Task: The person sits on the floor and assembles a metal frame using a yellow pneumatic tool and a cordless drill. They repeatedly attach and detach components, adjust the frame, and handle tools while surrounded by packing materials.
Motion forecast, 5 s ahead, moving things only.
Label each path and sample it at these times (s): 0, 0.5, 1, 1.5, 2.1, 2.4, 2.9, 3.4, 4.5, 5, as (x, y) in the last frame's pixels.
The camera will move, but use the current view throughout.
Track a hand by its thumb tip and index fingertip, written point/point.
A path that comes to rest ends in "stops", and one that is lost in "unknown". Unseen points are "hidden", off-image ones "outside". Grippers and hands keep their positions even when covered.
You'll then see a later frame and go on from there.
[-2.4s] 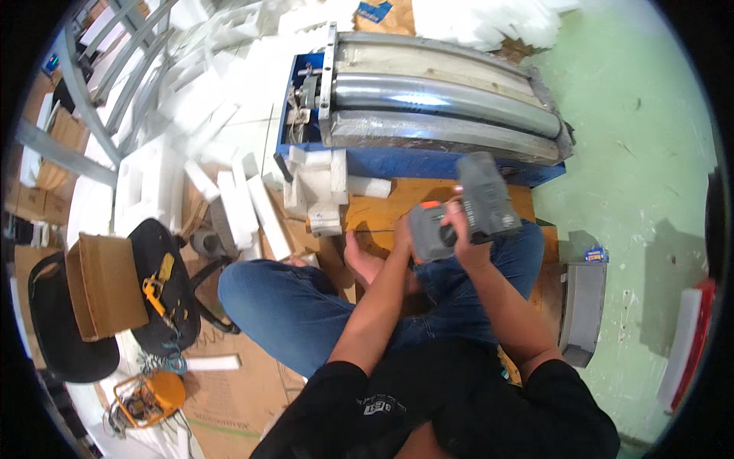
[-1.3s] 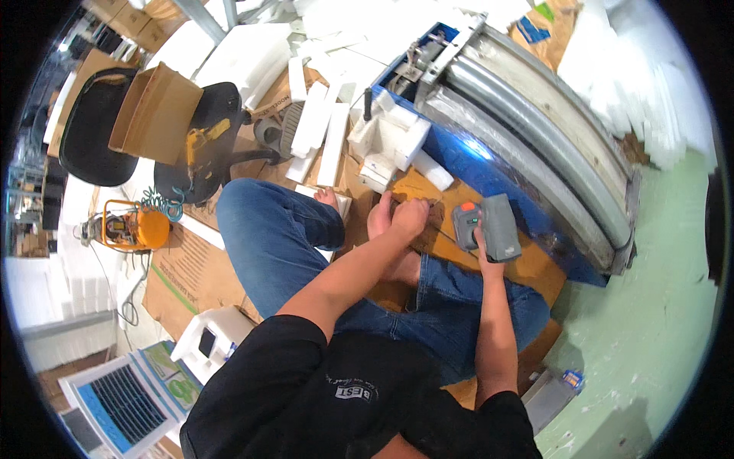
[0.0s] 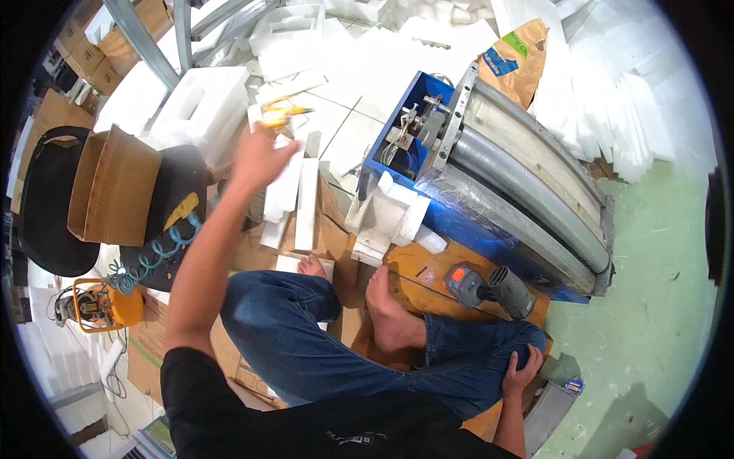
yellow air blow gun: (279, 115) (381, 106) (408, 108) (425, 114) (431, 122) (431, 117) (424, 118) (426, 112) (412, 115) (432, 124)
blue coiled air hose: (163, 249) (203, 228) (252, 217) (270, 226) (290, 244) (287, 249) (278, 261) (253, 233) (266, 246) (295, 250)
left hand: (293, 146)/(267, 131) (383, 137)/(350, 128) (378, 138)/(351, 128) (382, 135)/(356, 127) (372, 132)/(345, 120) (369, 125)/(342, 115) (364, 127)/(338, 115) (381, 132)/(356, 124) (363, 124)/(343, 110) (365, 122)/(341, 113)

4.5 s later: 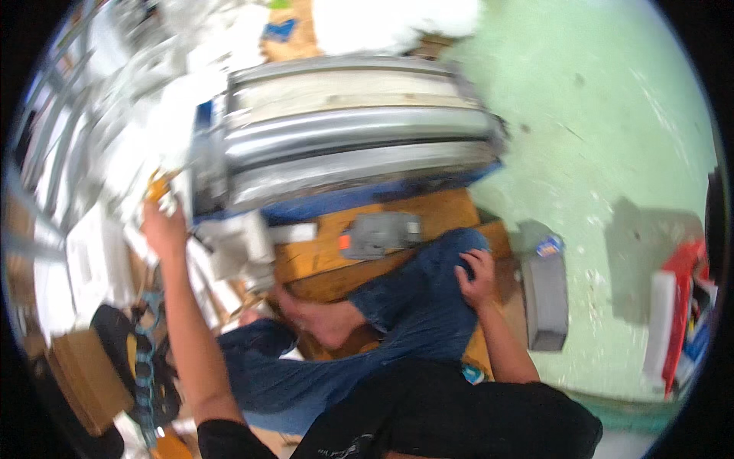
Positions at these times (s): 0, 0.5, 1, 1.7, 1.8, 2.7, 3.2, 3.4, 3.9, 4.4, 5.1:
yellow air blow gun: (157, 188) (158, 186) (160, 187) (127, 217) (144, 226) (519, 175) (521, 151) (524, 153) (518, 145) (516, 139) (521, 143)
blue coiled air hose: (146, 361) (147, 346) (149, 353) (179, 342) (185, 339) (473, 251) (487, 240) (494, 241) (504, 233) (512, 229) (530, 227)
left hand: (176, 197)/(158, 198) (173, 195)/(154, 204) (174, 196)/(156, 205) (137, 233)/(130, 224) (152, 249)/(159, 243) (439, 285)/(434, 250) (460, 264)/(454, 256) (472, 263)/(466, 257) (490, 251)/(484, 246) (501, 248)/(495, 241) (509, 250)/(502, 242)
right hand: (460, 269)/(466, 256) (458, 271)/(463, 259) (458, 270)/(463, 259) (456, 271)/(463, 261) (456, 272)/(462, 264) (510, 165)/(508, 169) (512, 149)/(509, 150) (518, 147)/(511, 149) (512, 136)/(508, 141) stops

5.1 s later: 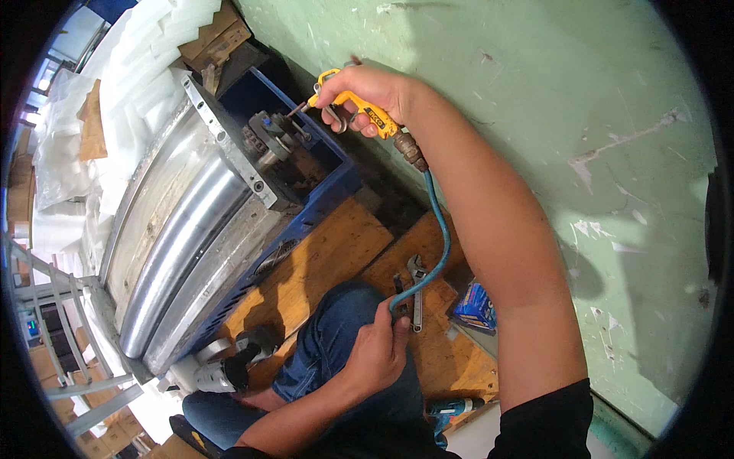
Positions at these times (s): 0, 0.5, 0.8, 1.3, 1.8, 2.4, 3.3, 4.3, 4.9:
yellow air blow gun: (353, 101) (341, 94) (361, 81) (367, 77) (365, 76) (357, 79) (353, 88) (305, 16) (160, 146)
blue coiled air hose: (431, 275) (427, 267) (451, 235) (454, 226) (457, 218) (442, 236) (445, 244) (425, 253) (386, 333)
left hand: (403, 322)/(397, 301) (413, 309)/(405, 293) (432, 298)/(418, 275) (425, 304)/(418, 278) (429, 295)/(419, 271) (433, 294)/(421, 274) (425, 290)/(413, 279) (421, 287)/(406, 262) (398, 346)/(367, 300)
right hand: (317, 103)/(325, 110) (317, 91)/(314, 102) (348, 76)/(359, 92) (350, 77)/(363, 92) (352, 75)/(366, 87) (338, 79)/(357, 84) (332, 96)/(344, 108) (272, 81)/(255, 15) (126, 172)/(157, 143)

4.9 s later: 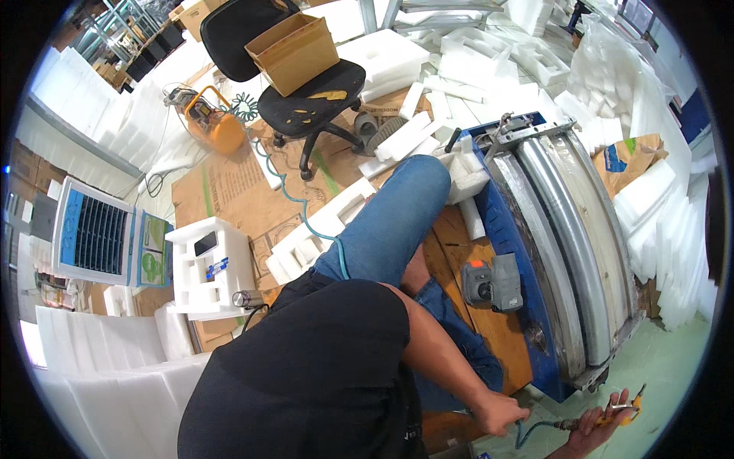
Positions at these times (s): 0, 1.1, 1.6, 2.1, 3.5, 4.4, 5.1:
yellow air blow gun: (625, 412) (587, 409) (591, 430) (585, 409) (588, 409) (591, 410) (608, 389)
blue coiled air hose: (523, 438) (331, 250) (423, 369) (422, 355) (420, 354) (422, 353) (427, 347)
left hand: (495, 433)/(520, 417) (527, 428)/(531, 424) (439, 350)/(463, 344) (383, 193)/(378, 153) (390, 196)/(382, 152) unknown
right hand: (629, 410)/(631, 387) (594, 405)/(575, 416) (584, 421)/(575, 434) (576, 401)/(572, 416) (579, 403)/(573, 416) (581, 404)/(576, 415) (596, 398)/(598, 404)

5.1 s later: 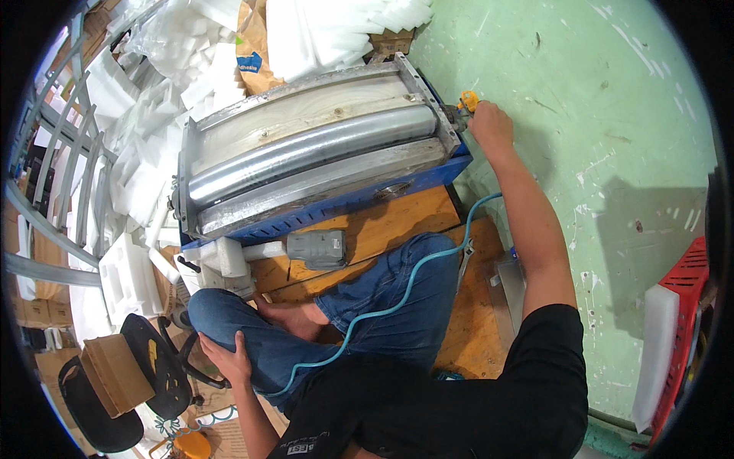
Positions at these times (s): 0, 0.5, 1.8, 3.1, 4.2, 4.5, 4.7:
yellow air blow gun: (468, 103) (462, 103) (468, 130) (474, 113) (448, 242) stops
blue coiled air hose: (384, 312) (385, 313) (397, 316) (396, 301) (412, 298) (417, 296) (419, 295)
right hand: (475, 119)/(482, 116) (474, 114)/(476, 115) (469, 142)/(471, 134) (472, 129)/(475, 126) (431, 248)/(432, 233) stops

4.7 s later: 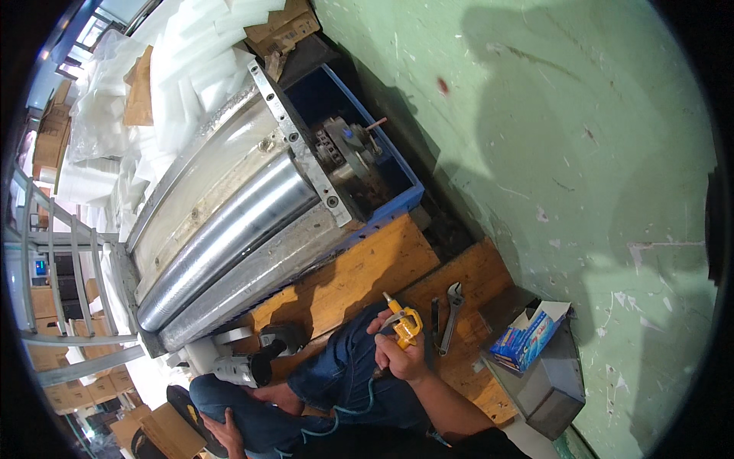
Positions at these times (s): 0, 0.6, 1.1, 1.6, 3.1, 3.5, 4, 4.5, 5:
yellow air blow gun: (406, 326) (415, 253) (382, 245) (380, 213) (375, 168) (350, 143) (341, 129) (333, 123) (359, 143)
blue coiled air hose: (353, 413) (349, 398) (347, 407) (340, 403) (345, 391) (347, 402) (348, 406) (346, 406) (352, 424)
right hand: (380, 338)/(381, 316) (379, 265)/(379, 253) (352, 261)/(362, 245) (347, 232)/(362, 223) (355, 195)/(367, 195) (337, 172)/(358, 182) (335, 158)/(354, 168) (327, 149)/(349, 162) (348, 175)/(372, 182)

